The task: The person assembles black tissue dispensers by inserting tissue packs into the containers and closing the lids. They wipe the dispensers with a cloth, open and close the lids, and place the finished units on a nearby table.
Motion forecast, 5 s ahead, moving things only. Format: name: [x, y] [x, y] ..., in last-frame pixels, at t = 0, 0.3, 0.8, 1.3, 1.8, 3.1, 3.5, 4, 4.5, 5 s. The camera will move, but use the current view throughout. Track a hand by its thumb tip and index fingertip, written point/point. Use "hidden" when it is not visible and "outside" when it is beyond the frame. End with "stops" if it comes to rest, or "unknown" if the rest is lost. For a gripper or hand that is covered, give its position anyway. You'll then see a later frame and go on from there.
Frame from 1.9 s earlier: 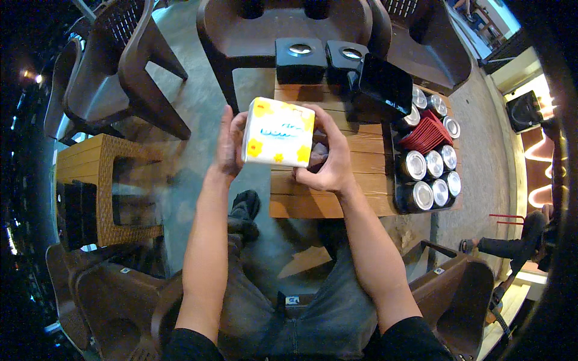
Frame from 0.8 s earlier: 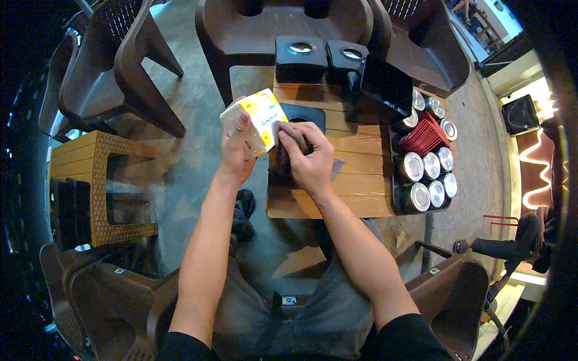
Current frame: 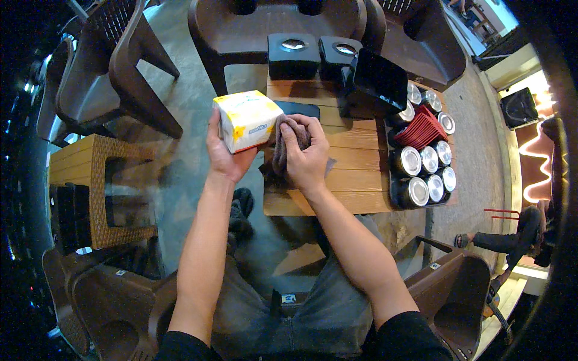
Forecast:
yellow and white tissue pack: [247, 121] [262, 124] [267, 124] [265, 118] [274, 124] [260, 127] [258, 122] [268, 127] [258, 120] [259, 120]
grey-brown cloth: [287, 146] [294, 146] [302, 140] [302, 135] [312, 123] [296, 135] [291, 140] [295, 141] [288, 146] [368, 159]
left hand: [211, 108]/[246, 97] [244, 114]/[253, 103] [245, 118]/[252, 95] [239, 113]/[248, 94] [229, 111]/[256, 93] [250, 121]/[251, 105] [262, 119]/[246, 106] [238, 113]/[250, 105] [269, 124]/[254, 102] [256, 118]/[238, 103]
right hand: [282, 126]/[286, 119] [301, 114]/[301, 109] [309, 111]/[309, 108] [305, 113]/[306, 111] [312, 112]/[311, 111] [293, 119]/[296, 114] [283, 126]/[286, 120] [298, 116]/[300, 112] [287, 122]/[288, 118] [362, 116]/[372, 115]

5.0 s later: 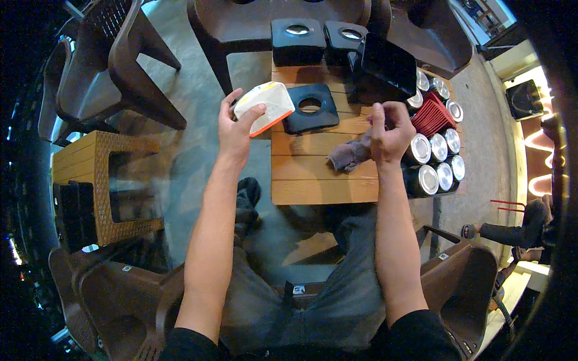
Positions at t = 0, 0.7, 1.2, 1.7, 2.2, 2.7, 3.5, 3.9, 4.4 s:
yellow and white tissue pack: [265, 107] [224, 89] [284, 101] [307, 112] [302, 120] [297, 117] [261, 118] [276, 117] [294, 108]
black dispenser container: [388, 68] [298, 144] [310, 138] [305, 144] [305, 150] [293, 147] [267, 120] [278, 131] [280, 133]
black dispenser lid with oval hole: [310, 107] [310, 107] [310, 107] [310, 107] [310, 107] [331, 100] [327, 102] [309, 90] [293, 108]
left hand: [262, 105]/[242, 91] [208, 95]/[219, 81] [289, 130]/[246, 85] [306, 149]/[272, 84] [284, 146]/[291, 106] [274, 142]/[270, 106] [274, 146]/[245, 96] [255, 104]/[255, 98] [254, 102]/[258, 105]
right hand: [370, 102]/[381, 101] [320, 126]/[326, 117] [329, 112]/[317, 105] [332, 98]/[324, 92] [334, 126]/[327, 99] [323, 130]/[327, 107] [314, 123]/[333, 106] [288, 122]/[332, 82] [282, 137]/[315, 91]

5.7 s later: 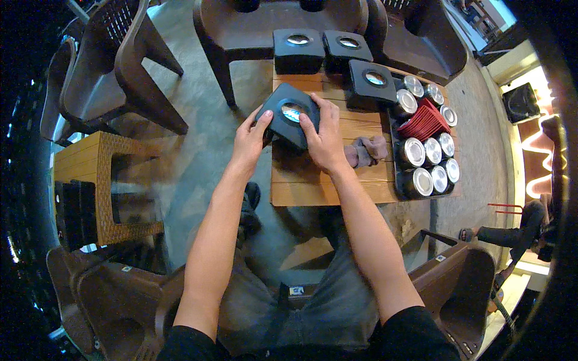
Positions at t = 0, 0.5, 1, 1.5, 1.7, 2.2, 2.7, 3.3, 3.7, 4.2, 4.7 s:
yellow and white tissue pack: [293, 113] [192, 101] [88, 144] [79, 159] [77, 163] [77, 163] hidden hidden hidden hidden hidden
black dispenser container: [284, 140] [213, 126] [97, 157] [90, 163] stops
black dispenser lid with oval hole: [290, 115] [200, 102] [89, 146] [79, 161] stops
black dispenser container: [368, 97] [368, 97] [368, 97] [368, 97] [368, 97] [368, 97] [368, 97] [303, 117] [299, 121] [301, 128] [301, 128]
black dispenser lid with oval hole: [373, 80] [373, 80] [373, 80] [373, 80] [373, 80] [373, 80] [373, 80] [308, 92] [301, 100] [307, 107] [307, 108]
yellow and white tissue pack: [375, 79] [375, 79] [375, 79] [375, 79] [375, 79] [375, 79] [375, 79] [308, 91] [302, 98] [308, 104] [309, 107]
left hand: [267, 110]/[269, 107] [188, 99]/[199, 102] [123, 172]/[134, 165] [139, 183]/[146, 173] [137, 181]/[144, 170] [146, 152]/[148, 146] [242, 107]/[231, 101] [307, 133]/[271, 86] [291, 135]/[265, 91] [287, 135]/[273, 96] [284, 135]/[276, 88]
right hand: [300, 116]/[313, 94] [239, 97]/[260, 86] [112, 128]/[118, 131] [91, 152]/[102, 130] [92, 155]/[102, 130] [272, 66]/[260, 45] [354, 104]/[384, 79] [300, 128]/[325, 105] [284, 136]/[305, 105] [282, 138]/[313, 112] [284, 138]/[317, 115]

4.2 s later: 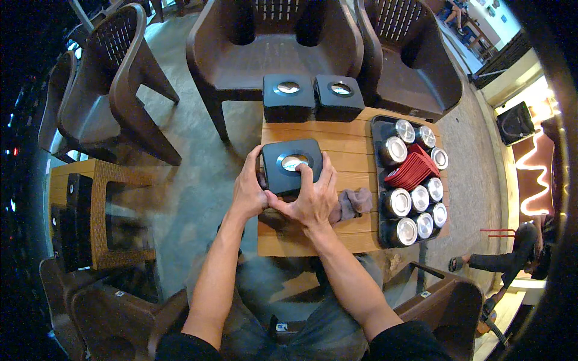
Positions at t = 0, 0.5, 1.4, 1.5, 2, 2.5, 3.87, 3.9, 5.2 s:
black dispenser container: [287, 183] [287, 184] [274, 178] [273, 174] [291, 167] [293, 170] [260, 176] [260, 178] [297, 174]
black dispenser lid with oval hole: [293, 164] [292, 166] [292, 167] [294, 163] [313, 166] [315, 169] [282, 178] [282, 178] [316, 162]
left hand: [274, 185]/[262, 146] [271, 186]/[264, 140] [296, 195]/[264, 139] [289, 187]/[268, 141] [294, 188]/[294, 156] [299, 195]/[300, 155] [251, 154]/[265, 149] [251, 158]/[261, 146] [305, 197]/[309, 159]
right hand: [268, 191]/[300, 166] [270, 191]/[303, 169] [275, 199]/[307, 169] [275, 197]/[307, 158] [291, 189]/[317, 129] [296, 194]/[316, 130] [272, 220]/[289, 141] [275, 221]/[289, 141] [318, 158]/[314, 151]

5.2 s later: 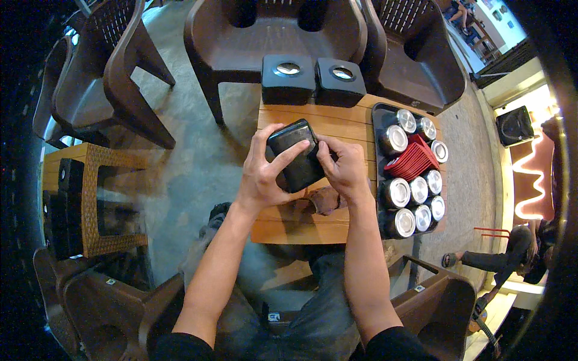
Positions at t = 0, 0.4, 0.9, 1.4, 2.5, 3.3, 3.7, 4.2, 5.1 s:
black dispenser container: [294, 157] [291, 159] [287, 156] [283, 155] [294, 149] [289, 162] [293, 164] [295, 164] [299, 166]
black dispenser lid with oval hole: [315, 144] [311, 147] [310, 146] [312, 143] [351, 128] [343, 140] stops
yellow and white tissue pack: hidden hidden hidden hidden [300, 148] [291, 162] [295, 164] [297, 164] [301, 166]
left hand: [302, 182]/[308, 142] [296, 186]/[307, 146] [299, 181]/[295, 142] [300, 180]/[278, 136] [283, 178]/[261, 134] [265, 143]/[259, 146] [262, 138]/[257, 143] [288, 169]/[294, 155] [288, 167]/[286, 163]
right hand: [317, 142]/[313, 135] [315, 150]/[310, 135] [335, 141]/[331, 132] [320, 144]/[316, 135] [340, 133]/[354, 123] [300, 158]/[304, 132] [344, 129]/[332, 126] [328, 140]/[331, 143] [311, 164]/[312, 142]

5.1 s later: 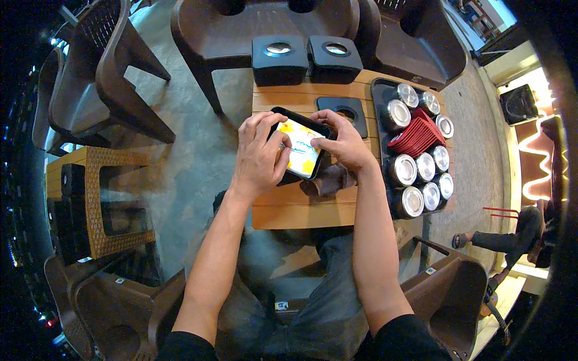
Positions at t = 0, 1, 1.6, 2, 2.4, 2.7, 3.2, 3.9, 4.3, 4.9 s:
black dispenser container: [297, 147] [295, 145] [293, 142] [293, 143] [292, 143] [290, 143] [290, 142] [287, 140] [282, 141] [277, 139]
yellow and white tissue pack: [300, 147] [298, 144] [295, 138] [296, 138] [296, 137] [293, 137] [294, 137] [287, 136] [281, 140] [275, 138]
left hand: [286, 148]/[284, 144] [286, 146]/[287, 135] [288, 142]/[290, 132] [288, 144]/[297, 126] [287, 144]/[294, 129] [290, 145]/[297, 128] [283, 145]/[288, 128] [271, 143]/[271, 130] [274, 141]/[266, 125] [275, 158]/[267, 117]
right hand: [310, 143]/[311, 122] [306, 144]/[312, 118] [307, 131]/[308, 125] [307, 128]/[308, 122] [308, 127]/[309, 121] [307, 126]/[309, 121] [304, 128]/[307, 122] [303, 129]/[306, 123] [303, 128]/[306, 123] [302, 142]/[305, 118]

